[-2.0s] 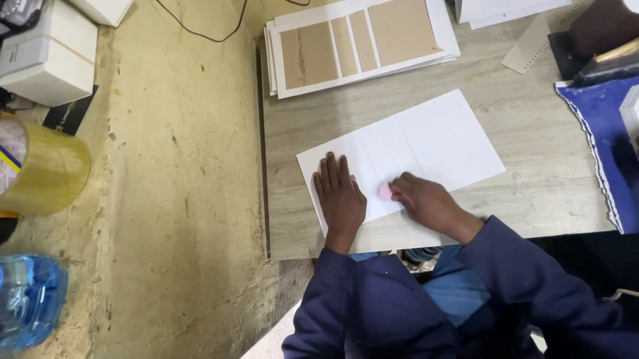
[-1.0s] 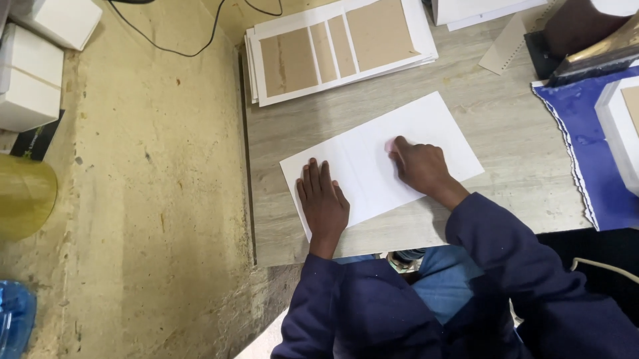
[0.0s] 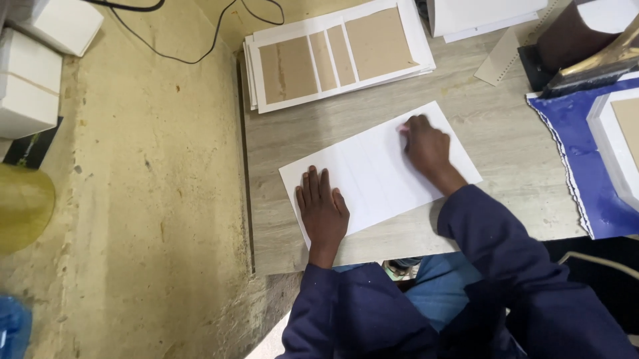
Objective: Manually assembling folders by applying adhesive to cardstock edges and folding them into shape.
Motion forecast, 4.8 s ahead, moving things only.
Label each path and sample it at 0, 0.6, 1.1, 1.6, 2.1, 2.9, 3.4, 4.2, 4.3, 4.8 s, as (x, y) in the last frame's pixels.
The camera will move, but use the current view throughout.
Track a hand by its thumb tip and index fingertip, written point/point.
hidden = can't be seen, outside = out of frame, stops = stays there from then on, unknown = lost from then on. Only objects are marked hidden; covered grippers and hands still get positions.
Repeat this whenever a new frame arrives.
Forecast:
small pink and white sock: (403, 130) (465, 172) (407, 155) (388, 169) (442, 174) (425, 162) (309, 242) (356, 152) (352, 152) (364, 123)
left hand: (336, 191)/(324, 171) (338, 191)/(325, 172) (338, 192)/(324, 172) (339, 191)/(325, 172) (339, 191)/(325, 173) (340, 190)/(326, 174) (313, 187)/(309, 175) (286, 181)/(287, 164) (288, 178)/(289, 164) (296, 186)/(279, 165)
right hand: (405, 130)/(410, 130) (467, 177)/(470, 173) (410, 155)/(411, 153) (390, 171)/(392, 170) (446, 183)/(450, 174) (425, 170)/(430, 171) (309, 235)/(312, 236) (358, 153)/(366, 154) (351, 154)/(361, 155) (365, 128)/(373, 125)

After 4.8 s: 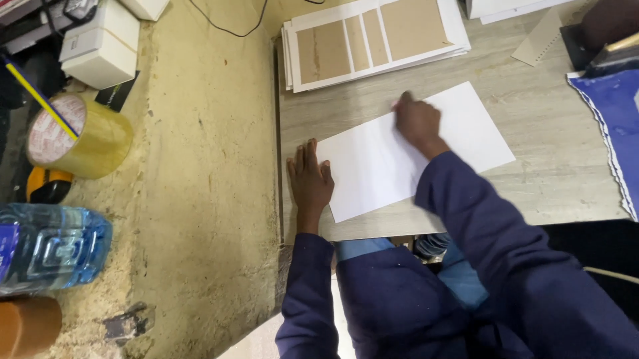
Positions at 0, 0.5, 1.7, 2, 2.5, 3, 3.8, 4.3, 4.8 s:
small pink and white sock: (396, 104) (368, 181) (362, 210) (361, 205) (303, 204) (308, 204) stops
white cardboard folder cover: (407, 152) (407, 152) (407, 152) (407, 152) (407, 152) (407, 152) (409, 210) (558, 34) (383, 31)
left hand: (327, 161)/(313, 141) (328, 162)/(325, 145) (324, 174)/(325, 168) (359, 196)/(354, 185) (295, 196)/(291, 195) (298, 196)/(292, 193) (301, 195)/(297, 192) (297, 196)/(298, 194) (303, 192)/(301, 191)
right hand: (397, 108)/(405, 106) (369, 182)/(374, 180) (354, 196)/(350, 191) (365, 194)/(358, 181) (372, 263)/(378, 220) (381, 263)/(382, 228) (414, 259)/(379, 237) outside/(616, 76) (355, 94)/(336, 73)

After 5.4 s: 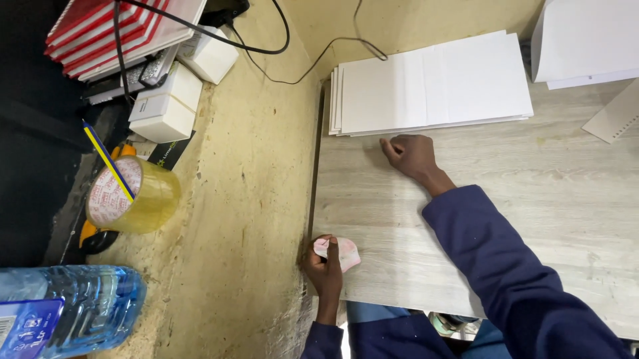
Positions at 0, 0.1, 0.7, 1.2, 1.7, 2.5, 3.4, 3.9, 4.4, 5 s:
small pink and white sock: (340, 251) (343, 252) (342, 253) (347, 253) (386, 183) (435, 102) (441, 82) (420, 121) (414, 117) (410, 117)
left hand: (332, 241)/(332, 240) (334, 242)/(333, 240) (334, 242)/(332, 240) (336, 242)/(335, 238) (385, 166)/(386, 197) (414, 125)/(399, 107) (419, 124)/(395, 104) (414, 131)/(416, 119) (408, 125)/(411, 120) (405, 125)/(407, 118)
right hand: (384, 139)/(406, 154) (384, 136)/(389, 131) (516, 106)/(532, 120) (503, 113)/(526, 104) (393, 195)/(390, 188) (437, 112)/(437, 113) (436, 95)/(437, 97) (463, 80)/(460, 78) (635, 62)/(627, 77) outside

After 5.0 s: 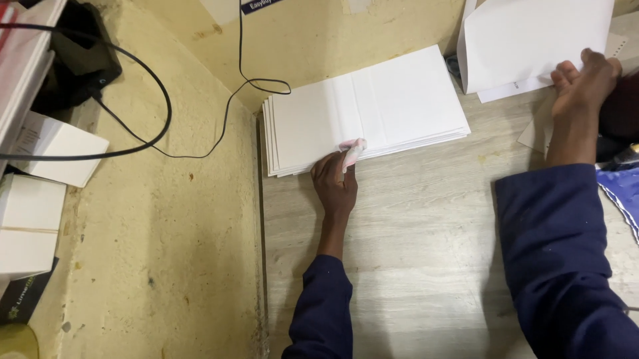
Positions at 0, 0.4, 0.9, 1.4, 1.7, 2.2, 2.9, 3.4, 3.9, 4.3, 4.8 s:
small pink and white sock: (352, 152) (352, 151) (348, 150) (349, 143) (350, 142) (352, 141) (378, 176) (403, 211) stops
white cardboard folder cover with flaps: (535, 40) (535, 40) (535, 40) (514, 45) (515, 45) (509, 43) (429, 147) (340, 358) (362, 347) (389, 349) outside
left hand: (349, 161)/(350, 152) (348, 160)/(347, 151) (343, 158)/(344, 149) (344, 152)/(345, 145) (344, 152)/(344, 144) (346, 150)/(346, 142) (417, 290)/(354, 219) outside outside/(332, 358) outside/(359, 355) outside
right hand: (592, 57)/(607, 54) (584, 53)/(616, 49) (576, 70)/(597, 49) (580, 55)/(579, 51) (589, 50)/(589, 41) (517, 39)/(541, 31) (465, 174)/(460, 142) (431, 311)/(424, 265) outside outside outside

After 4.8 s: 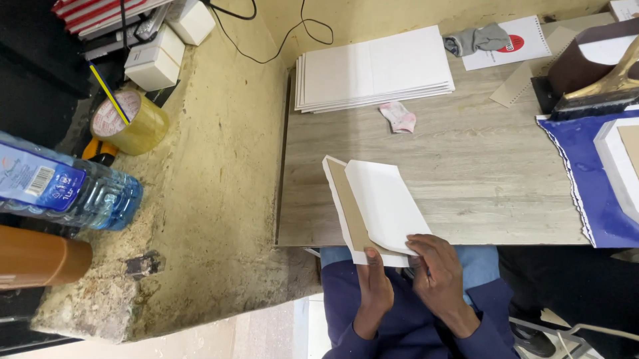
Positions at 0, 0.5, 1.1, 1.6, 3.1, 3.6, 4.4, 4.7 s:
white cardboard folder cover with flaps: (377, 210) (378, 212) (404, 213) (400, 216) (391, 201) stops
left hand: (372, 254)/(357, 228) (372, 255)/(368, 235) (338, 261)/(334, 260) (278, 217)/(296, 205) (324, 174)/(326, 164) (370, 168)/(367, 160) (374, 180)/(375, 161) (374, 178)/(376, 167)
right hand: (417, 251)/(408, 244) (433, 247)/(420, 237) (469, 236)/(480, 218) (500, 187)/(479, 191) (394, 167)/(403, 151) (376, 180)/(379, 157) (379, 176)/(382, 171) (378, 173)/(393, 152)

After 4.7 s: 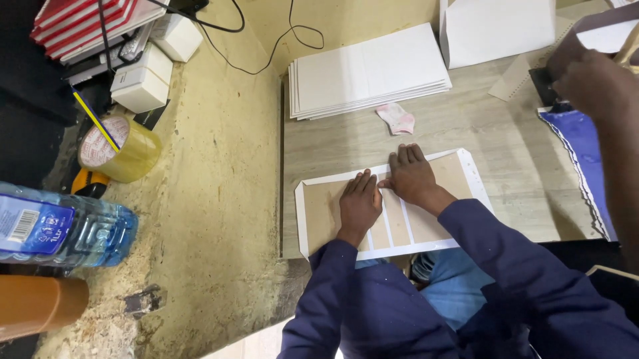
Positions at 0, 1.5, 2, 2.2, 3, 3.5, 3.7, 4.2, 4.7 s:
small pink and white sock: (395, 119) (395, 119) (395, 119) (395, 119) (387, 113) (438, 131) (401, 139) (442, 133) (374, 150)
left hand: (376, 186)/(376, 175) (334, 189)/(332, 178) (333, 188)/(327, 176) (335, 186)/(322, 165) (335, 185)/(333, 176) stops
right hand: (379, 180)/(393, 157) (399, 177)/(416, 154) (416, 173)/(421, 161) (413, 174)/(426, 150) (385, 141)/(378, 131) (439, 156)/(433, 148) (405, 168)/(397, 161) (436, 160)/(438, 155) (365, 179)/(371, 173)

